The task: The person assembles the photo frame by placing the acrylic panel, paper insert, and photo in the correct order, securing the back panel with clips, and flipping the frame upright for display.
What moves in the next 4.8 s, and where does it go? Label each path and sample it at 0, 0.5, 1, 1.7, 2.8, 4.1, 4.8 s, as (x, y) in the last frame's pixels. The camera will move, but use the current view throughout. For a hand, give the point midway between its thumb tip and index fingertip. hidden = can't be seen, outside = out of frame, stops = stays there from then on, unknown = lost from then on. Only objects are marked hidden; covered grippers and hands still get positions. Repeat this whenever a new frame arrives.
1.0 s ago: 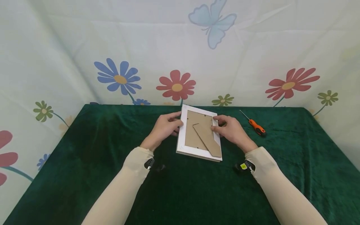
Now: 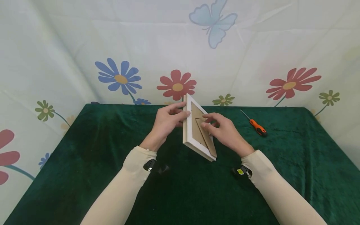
light wooden photo frame: (199, 129) (198, 127) (201, 127) (207, 126) (213, 126) (201, 119) (197, 123)
left hand: (184, 107) (187, 106) (191, 107) (195, 115) (192, 126) (177, 110) (176, 114)
right hand: (199, 121) (196, 121) (200, 116) (208, 108) (217, 107) (216, 110) (211, 116)

